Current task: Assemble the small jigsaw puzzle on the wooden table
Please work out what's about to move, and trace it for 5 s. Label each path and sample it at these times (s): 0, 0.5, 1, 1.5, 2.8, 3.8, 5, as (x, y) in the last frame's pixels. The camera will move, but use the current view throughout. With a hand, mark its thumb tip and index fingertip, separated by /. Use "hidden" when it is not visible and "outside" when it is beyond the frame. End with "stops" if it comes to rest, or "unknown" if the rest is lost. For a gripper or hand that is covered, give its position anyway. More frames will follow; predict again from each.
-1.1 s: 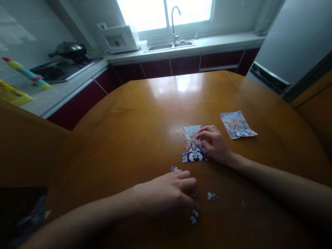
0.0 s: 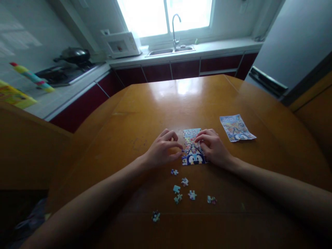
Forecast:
right hand: (200, 142)/(195, 144) (201, 143)/(195, 145) (196, 154)/(185, 158) (196, 155)/(184, 158) (196, 153)/(186, 158) (194, 156)/(183, 157) (195, 155)/(186, 156)

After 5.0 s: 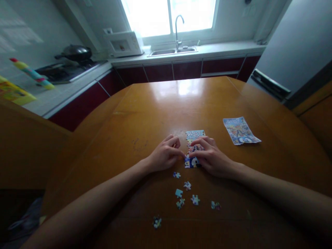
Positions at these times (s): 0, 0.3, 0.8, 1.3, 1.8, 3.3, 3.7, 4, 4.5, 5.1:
pale multicolored puzzle piece: (187, 185) (187, 185) (187, 185) (187, 185) (187, 185) (189, 178) (186, 153) stops
left hand: (179, 153)/(186, 159) (178, 153)/(187, 158) (184, 160)/(187, 160) (177, 143)/(180, 151) (180, 147)/(182, 154) (186, 178)/(187, 176) (186, 155)/(185, 153) (186, 155)/(185, 153) (182, 154)/(187, 157) (178, 151)/(188, 155)
right hand: (198, 157)/(189, 158) (198, 157)/(188, 159) (202, 147)/(194, 148) stops

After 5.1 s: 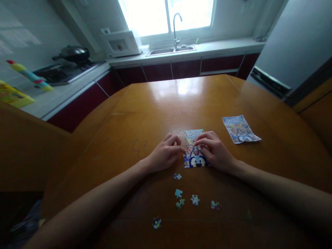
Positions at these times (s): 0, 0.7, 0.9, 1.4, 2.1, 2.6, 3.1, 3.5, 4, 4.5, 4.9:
left hand: (177, 151)/(187, 154) (174, 148)/(184, 151) (176, 149)/(186, 154) (174, 148)/(183, 153) (176, 150)/(187, 156) (174, 148)/(182, 152) (174, 146)/(181, 152) (175, 147)/(182, 153) (175, 147)/(184, 150) stops

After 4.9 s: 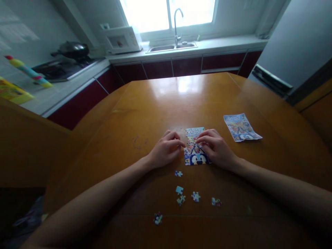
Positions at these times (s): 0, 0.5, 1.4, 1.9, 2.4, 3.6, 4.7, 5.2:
green and pink puzzle piece: (216, 201) (216, 201) (194, 159) (187, 146) stops
left hand: (180, 147)/(186, 148) (200, 189)/(202, 184) (197, 163)/(197, 162) (187, 148)/(186, 147) (185, 149)/(187, 149) (185, 147)/(185, 150) (186, 148)/(185, 152) (179, 145)/(185, 148)
right hand: (202, 144)/(196, 145) (203, 144)/(196, 145) (202, 144)/(196, 144) (203, 144)/(196, 145) (196, 150)/(189, 148) (194, 153)/(186, 147) (195, 152)/(187, 148) (195, 150)/(188, 145)

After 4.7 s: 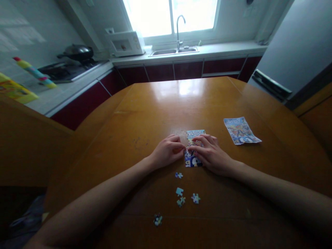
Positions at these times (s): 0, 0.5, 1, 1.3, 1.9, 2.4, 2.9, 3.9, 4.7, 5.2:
dark green and white puzzle piece: (158, 220) (158, 220) (158, 220) (158, 220) (158, 220) (157, 222) (167, 184) (177, 151) (186, 145) (186, 144)
left hand: (186, 150)/(185, 154) (180, 147)/(186, 150) (182, 150)/(187, 153) (180, 145)/(185, 148) (179, 145)/(182, 149) (162, 222)/(163, 212) (168, 184)/(172, 187) (175, 152)/(176, 151) (184, 146)/(185, 146) (184, 147)/(187, 148)
right hand: (195, 154)/(188, 150) (196, 152)/(189, 147) (196, 151)/(190, 148) (200, 144)/(194, 143) (202, 141)/(196, 143) (202, 141)/(196, 143) (201, 142)/(197, 143) (201, 142)/(196, 143) (193, 154)/(186, 147) (193, 154)/(186, 147)

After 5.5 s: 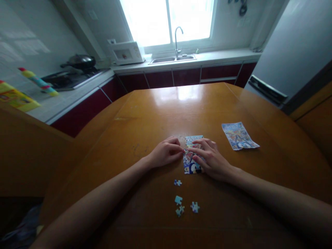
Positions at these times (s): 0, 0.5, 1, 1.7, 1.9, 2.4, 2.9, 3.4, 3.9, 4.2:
green and yellow puzzle piece: (180, 210) (180, 210) (180, 210) (180, 210) (180, 210) (180, 210) (180, 210) (180, 210) (181, 205) (183, 158)
left hand: (183, 154)/(185, 155) (180, 153)/(187, 153) (181, 152)/(186, 152) (180, 153)/(187, 153) (180, 152)/(188, 152) (179, 152)/(185, 153) (186, 167)/(189, 166) (181, 204)/(184, 204) (180, 207)/(183, 203) (184, 163)/(184, 158)
right hand: (194, 156)/(188, 151) (198, 149)/(193, 148) stops

